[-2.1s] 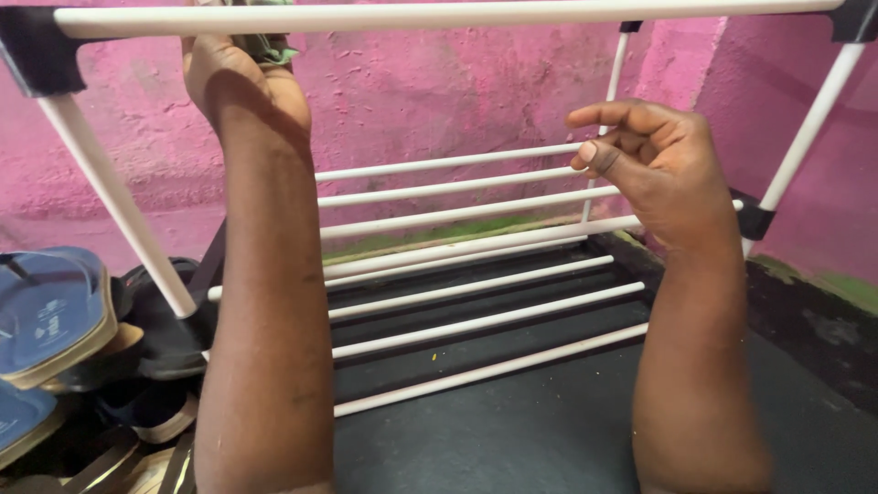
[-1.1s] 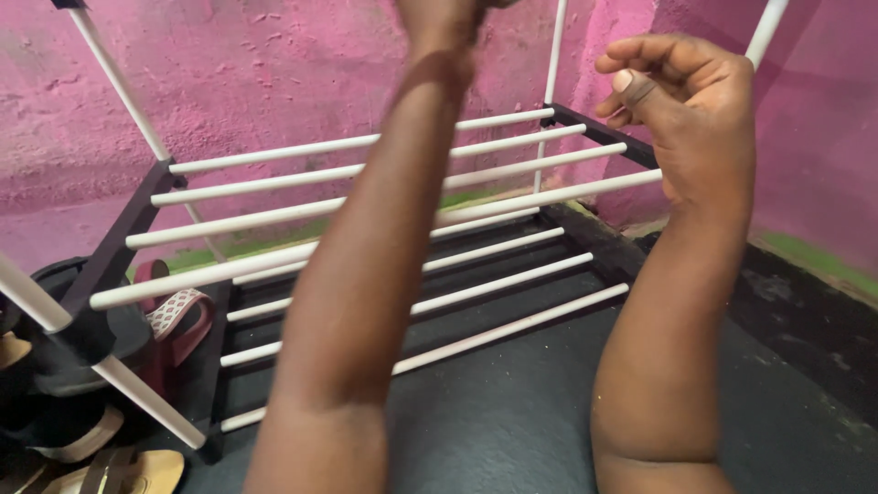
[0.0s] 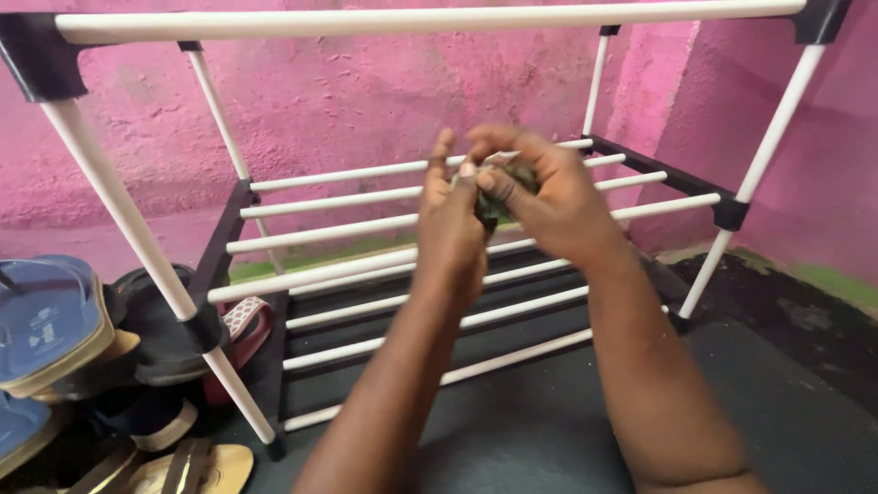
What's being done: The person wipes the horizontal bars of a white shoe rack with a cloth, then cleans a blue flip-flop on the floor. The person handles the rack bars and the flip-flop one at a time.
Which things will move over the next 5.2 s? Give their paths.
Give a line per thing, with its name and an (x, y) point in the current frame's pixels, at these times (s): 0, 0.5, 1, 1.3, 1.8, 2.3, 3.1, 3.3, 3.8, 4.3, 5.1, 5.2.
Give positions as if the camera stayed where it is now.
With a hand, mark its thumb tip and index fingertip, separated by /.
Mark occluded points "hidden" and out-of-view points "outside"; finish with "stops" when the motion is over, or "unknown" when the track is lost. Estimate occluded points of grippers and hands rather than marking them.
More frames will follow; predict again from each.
green cleaning cloth: (497, 192) (438, 54) (621, 8) outside (400, 114) (374, 39) (303, 69) (285, 77) (238, 97) (286, 53) (597, 61) (586, 106)
left hand: (458, 163)/(444, 133) (406, 136)/(391, 113) (487, 207)/(463, 159) (492, 216)/(474, 170) (486, 223)/(469, 184) (500, 244)/(485, 197) (501, 260)/(487, 213) (500, 263)/(484, 213) (397, 221)/(380, 206) (383, 229)/(358, 181) (422, 239)/(401, 200) (420, 240)/(400, 199)
right hand: (490, 173)/(483, 139) (466, 69)/(447, 28) (636, 24)/(632, 5) (681, 30)/outside (418, 111)/(398, 85) (387, 55)/(393, 29) (638, 36)/(636, 23) (539, 34)/(542, 21) (273, 92)/(239, 73) (341, 70)/(300, 36) (611, 72)/(618, 54) (599, 91)/(606, 80)

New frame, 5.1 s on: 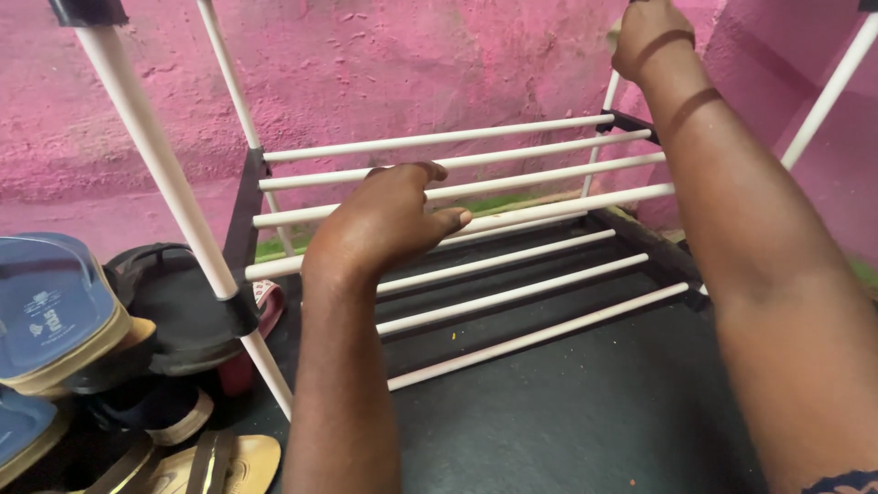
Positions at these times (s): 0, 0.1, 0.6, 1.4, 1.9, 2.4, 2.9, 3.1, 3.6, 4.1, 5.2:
green cleaning cloth: (615, 37) (604, 83) (348, 155) (124, 81) (203, 232) (151, 121) (179, 232) (120, 139) (171, 221) (144, 120) (253, 417)
left hand: (467, 215)/(437, 174) (468, 216)/(439, 172) (250, 196)/(201, 131) (75, 61)/(80, 55) (172, 203)/(176, 188) (118, 109)/(126, 121) (167, 215)/(171, 208) (74, 112)/(54, 84) (163, 217)/(172, 193) (83, 61)/(92, 88) (202, 257)/(208, 256)
right hand: (629, 48)/(636, 31) (619, 67)/(626, 56) (389, 130)/(352, 103) (146, 162)/(129, 36) (205, 206)/(181, 183) (181, 174)/(158, 128) (192, 248)/(189, 232) (155, 164)/(166, 93) (179, 213)/(191, 186) (152, 185)/(140, 92) (273, 397)/(281, 383)

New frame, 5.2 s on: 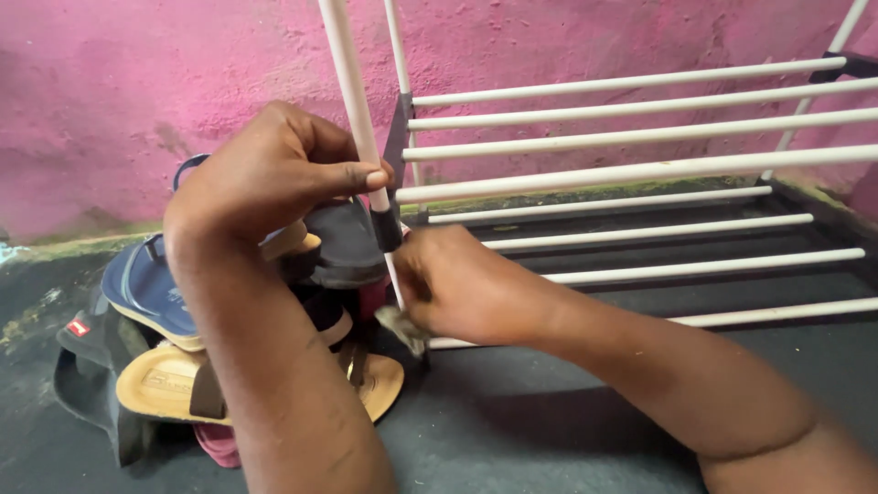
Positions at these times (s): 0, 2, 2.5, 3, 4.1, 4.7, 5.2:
green cleaning cloth: (403, 327) (636, 241) outside outside outside outside outside
right hand: (421, 313)/(428, 302) (696, 217)/(657, 198) outside outside outside outside outside

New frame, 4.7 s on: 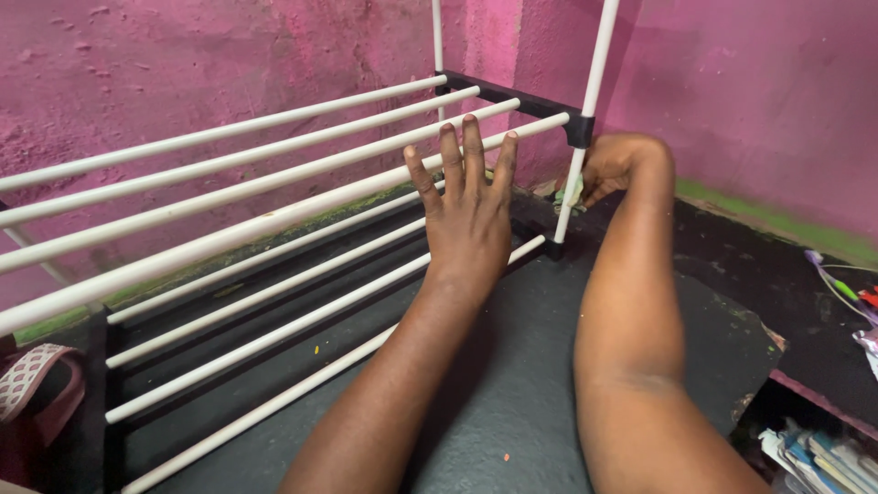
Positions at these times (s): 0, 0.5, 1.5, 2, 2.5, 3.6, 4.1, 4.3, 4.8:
green cleaning cloth: (571, 191) (573, 156) (575, 124) (577, 133) (612, 57) (150, 445) outside outside outside
left hand: (485, 199)/(507, 129) (488, 196)/(506, 129) (491, 197)/(504, 136) (489, 198)/(485, 163) (494, 193)/(484, 169) (193, 484)/outside outside outside outside
right hand: (579, 188)/(566, 186) (591, 154)/(576, 119) (577, 133)/(578, 128) (583, 143)/(582, 137) (610, 67)/(607, 51) (86, 433)/(64, 409) outside outside outside

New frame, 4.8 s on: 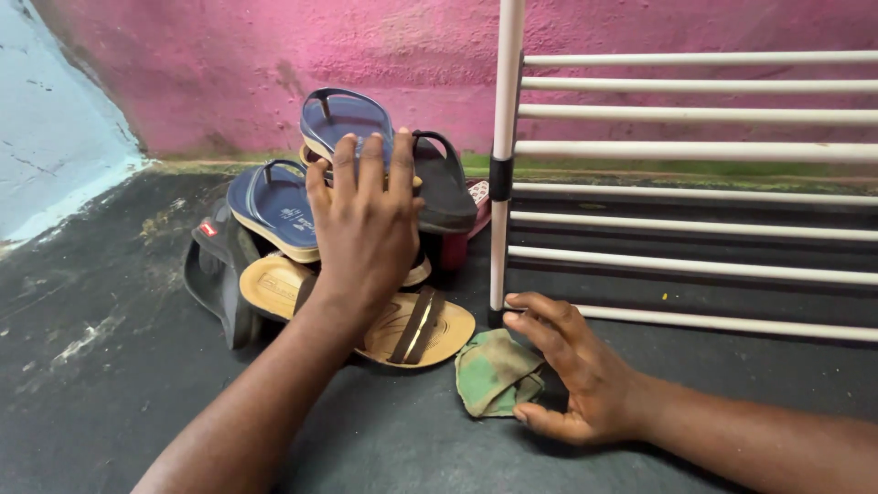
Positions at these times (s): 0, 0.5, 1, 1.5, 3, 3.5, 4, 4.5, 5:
green cleaning cloth: (497, 373) (497, 373) (497, 373) hidden (673, 392) (680, 397) (679, 400) (665, 420) (697, 424)
blue flip-flop with tan sole: (350, 132) (348, 206) (504, 258) (672, 365) (731, 375) (705, 377) (749, 412) (767, 412) (712, 423)
left hand: (420, 195)/(403, 135) (415, 228)/(347, 162) (465, 437)/(450, 318) (578, 362)/(576, 322) (618, 452)/(608, 358) (609, 447)/(602, 357) (621, 458)/(607, 374) (612, 433)/(606, 349) (510, 332)/(479, 293)
right hand: (518, 411)/(509, 318) (534, 373)/(550, 298) (659, 310)/(756, 162) (815, 453)/(814, 416) (687, 447)/(685, 387) (669, 470)/(702, 399) (669, 479)/(713, 409) (686, 487)/(685, 412) (560, 323)/(561, 303)

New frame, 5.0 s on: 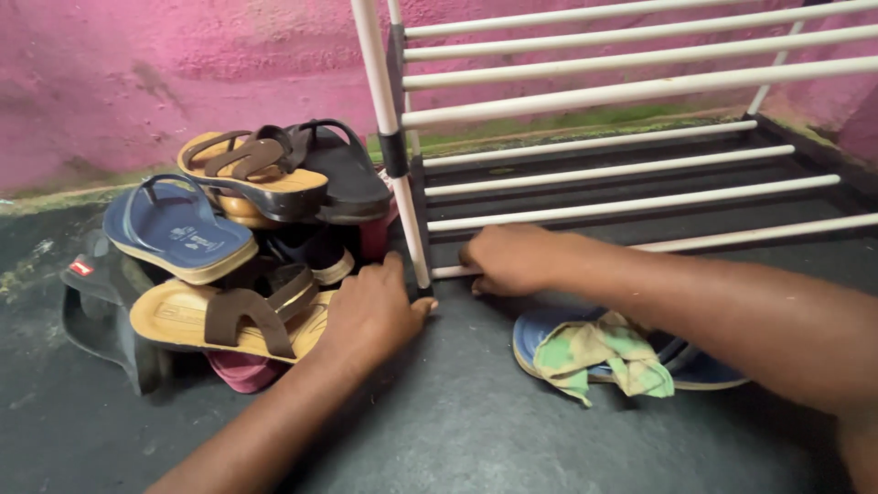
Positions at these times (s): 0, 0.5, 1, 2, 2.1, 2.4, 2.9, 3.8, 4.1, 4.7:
left hand: (434, 309)/(398, 277) (426, 289)/(421, 269) (426, 289)/(423, 271) stops
right hand: (480, 291)/(479, 271) (477, 286)/(476, 280) (484, 272)/(473, 264) (461, 275)/(451, 277) (460, 275)/(449, 276) (449, 274)/(447, 272) (444, 285)/(436, 262) (445, 277)/(443, 274) stops

